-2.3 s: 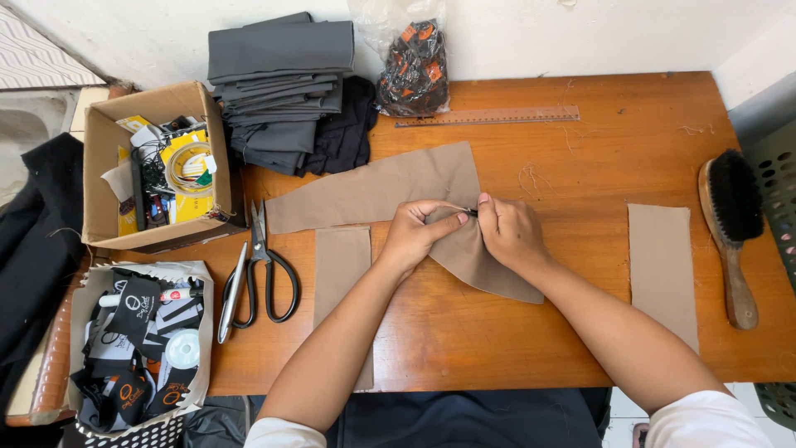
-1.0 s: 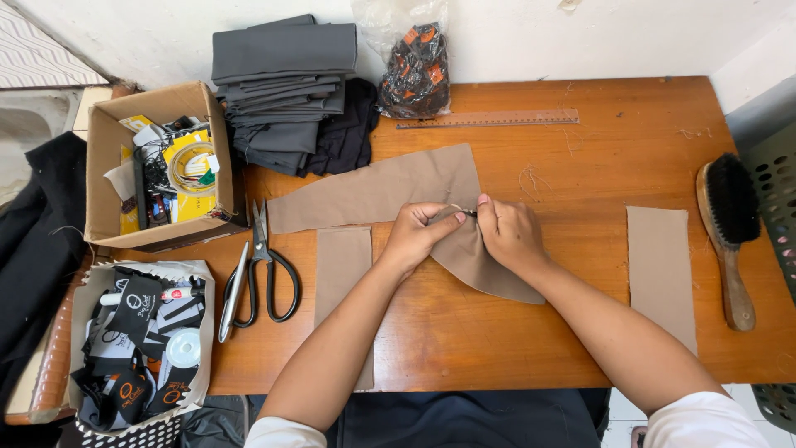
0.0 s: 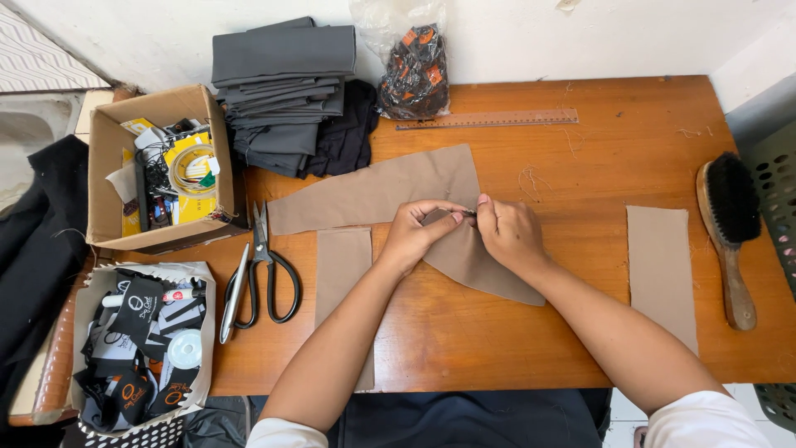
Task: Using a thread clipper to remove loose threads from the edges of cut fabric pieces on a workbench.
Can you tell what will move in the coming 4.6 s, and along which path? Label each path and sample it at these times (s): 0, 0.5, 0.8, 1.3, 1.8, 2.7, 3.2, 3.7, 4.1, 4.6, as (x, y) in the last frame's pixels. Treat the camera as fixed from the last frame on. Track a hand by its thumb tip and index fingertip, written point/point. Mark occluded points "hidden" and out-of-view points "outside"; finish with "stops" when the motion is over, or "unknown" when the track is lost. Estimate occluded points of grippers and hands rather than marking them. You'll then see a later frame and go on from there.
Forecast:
black thread clipper: (474, 215) (499, 210) (504, 210) (496, 204) (473, 213) stops
left hand: (464, 215)/(465, 208) (456, 208)/(457, 186) (455, 209)/(454, 176) (467, 218)/(472, 211) stops
right hand: (486, 197)/(493, 233) (469, 211)/(469, 202) (469, 221)/(483, 217) (504, 186)/(498, 218) (481, 199)/(493, 231) stops

